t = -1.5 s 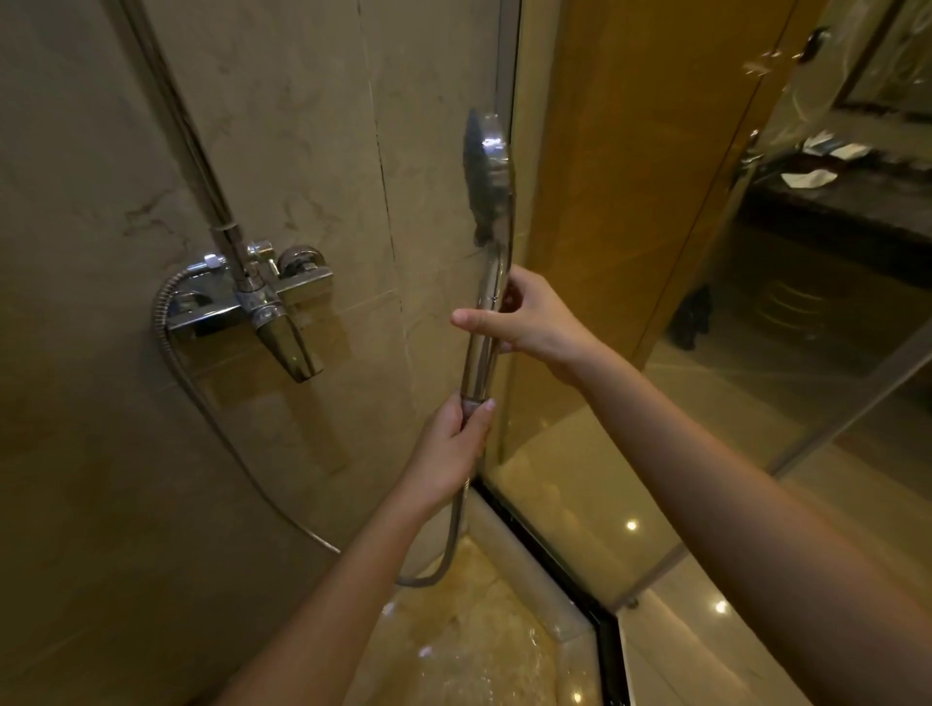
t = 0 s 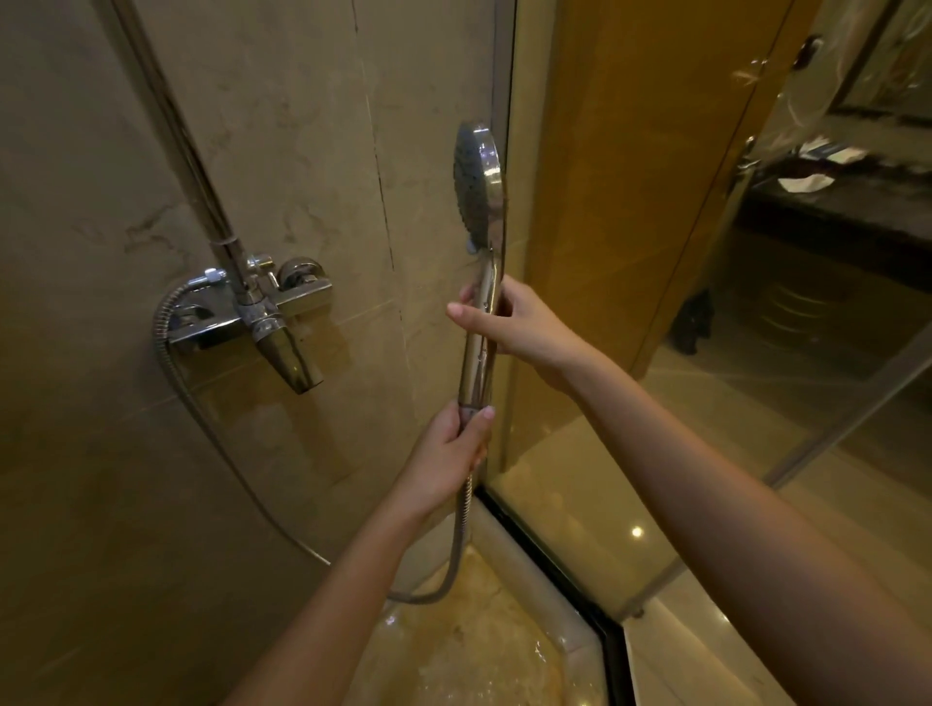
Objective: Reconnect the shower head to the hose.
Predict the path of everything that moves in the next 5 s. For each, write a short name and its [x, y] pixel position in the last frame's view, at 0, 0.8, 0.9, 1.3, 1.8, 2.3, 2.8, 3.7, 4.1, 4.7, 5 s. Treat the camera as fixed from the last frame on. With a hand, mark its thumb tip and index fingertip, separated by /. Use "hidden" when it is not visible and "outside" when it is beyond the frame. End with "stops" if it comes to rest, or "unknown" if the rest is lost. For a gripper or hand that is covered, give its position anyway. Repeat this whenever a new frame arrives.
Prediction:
chrome handheld shower head: [491, 259] [460, 268] [463, 266] [468, 261] [479, 265] [475, 255] [470, 252] [492, 275] [476, 278] [487, 275] [484, 269]
left hand: [487, 408]/[478, 433] [466, 415]/[462, 434] [462, 419]/[466, 427] [465, 425]/[479, 414] [473, 434]/[479, 419] [475, 430]/[486, 416] [464, 419]/[472, 405] [484, 434]/[487, 424] [476, 435]/[476, 421] [475, 431]/[474, 419] [477, 426]/[474, 411]
right hand: [444, 316]/[454, 306] [448, 337]/[425, 314] [454, 340]/[433, 311] [449, 337]/[444, 304] [471, 348]/[440, 319] [424, 330]/[439, 319] [440, 338]/[446, 303] [437, 337]/[458, 338] [454, 350]/[453, 339] [465, 360]/[452, 333] [451, 357]/[457, 328]

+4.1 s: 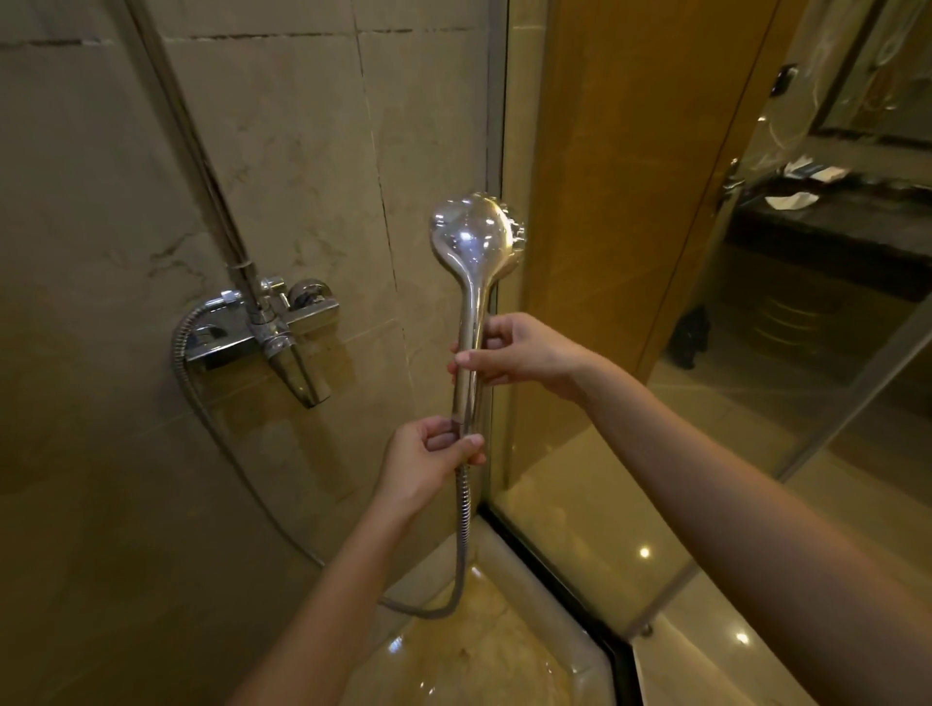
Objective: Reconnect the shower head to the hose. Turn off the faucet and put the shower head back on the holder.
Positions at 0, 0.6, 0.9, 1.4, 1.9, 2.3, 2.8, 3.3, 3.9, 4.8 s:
chrome handheld shower head: [475, 294] [485, 291] [482, 285] [481, 282] [481, 277] [518, 287] [489, 305] [477, 421] [484, 477] [471, 506]
flexible metal shower hose: [299, 547] [295, 557] [299, 548] [303, 546] [293, 545] [327, 526] [311, 553] [344, 561] [336, 553] [328, 535]
left hand: [478, 442]/[477, 428] [477, 437]/[475, 426] [478, 432]/[476, 419] [478, 434]/[487, 435] [496, 431]/[511, 434] [488, 412]/[510, 434] [486, 438]/[513, 477] [303, 393]/[284, 400] [296, 356]/[315, 377] [295, 356]/[310, 374]
right hand: [456, 361]/[455, 351] [466, 370]/[453, 345] [453, 367]/[458, 341] [475, 370]/[447, 343] [471, 353]/[459, 347] [461, 382]/[461, 410] [468, 383]/[475, 395] [485, 494]/[492, 495] [509, 535]/[517, 541] [497, 564]/[502, 563]

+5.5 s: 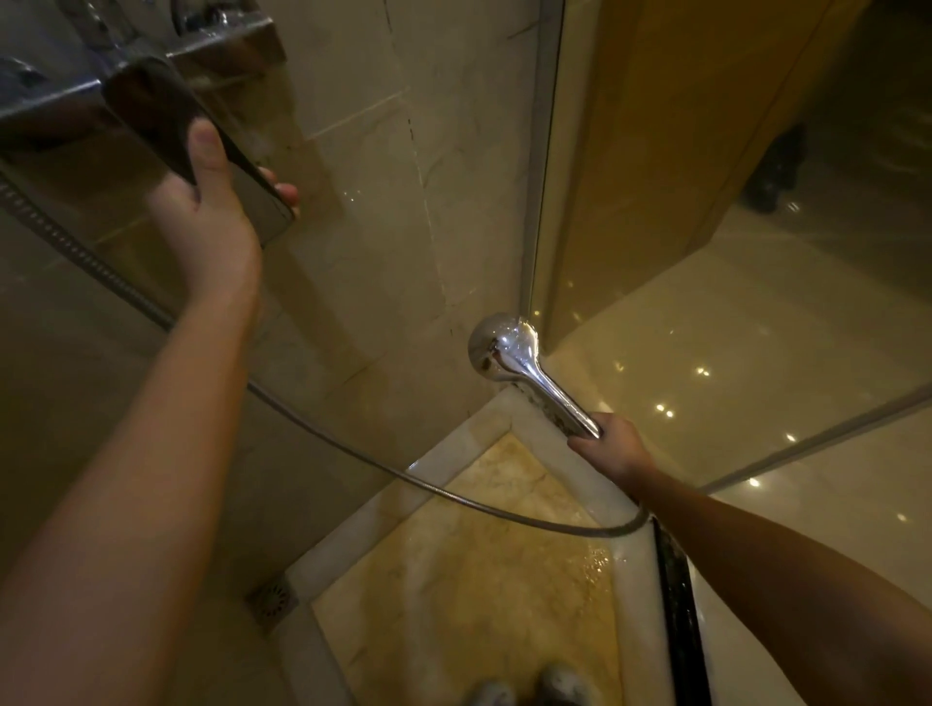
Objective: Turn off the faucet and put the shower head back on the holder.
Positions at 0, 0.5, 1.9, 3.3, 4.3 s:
chrome handheld shower head: [533, 377] [533, 374] [518, 368] [533, 190] hidden
flexible metal shower hose: [323, 437] [324, 426] [324, 424] [267, 504] [331, 37]
left hand: [197, 127]/[239, 165] [204, 137]/[240, 168] [236, 165]/[237, 181] [591, 306]/[579, 283] unknown
right hand: [570, 441]/[574, 440] [569, 438]/[573, 436] [559, 431]/[569, 432] [520, 383]/[519, 378] outside

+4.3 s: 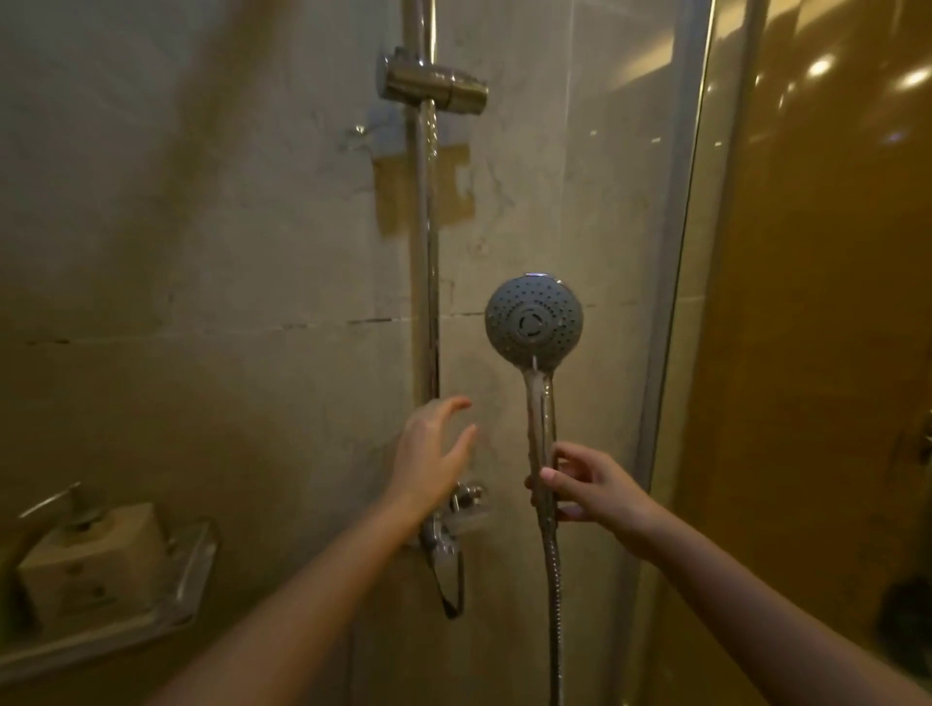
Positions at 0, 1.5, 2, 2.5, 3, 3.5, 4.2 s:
chrome handheld shower head: [537, 381] outside outside outside outside outside outside
flexible metal shower hose: [555, 626] [485, 310] [495, 301] [485, 305] [471, 303] [475, 304] [471, 312]
left hand: [476, 423]/[473, 394] [381, 304]/[368, 252] stops
right hand: [537, 472]/[529, 463] [487, 15]/[480, 37] outside/[479, 7] [497, 5]/[492, 10] [507, 11]/[496, 25] outside/[462, 29] [472, 16]/[458, 60]

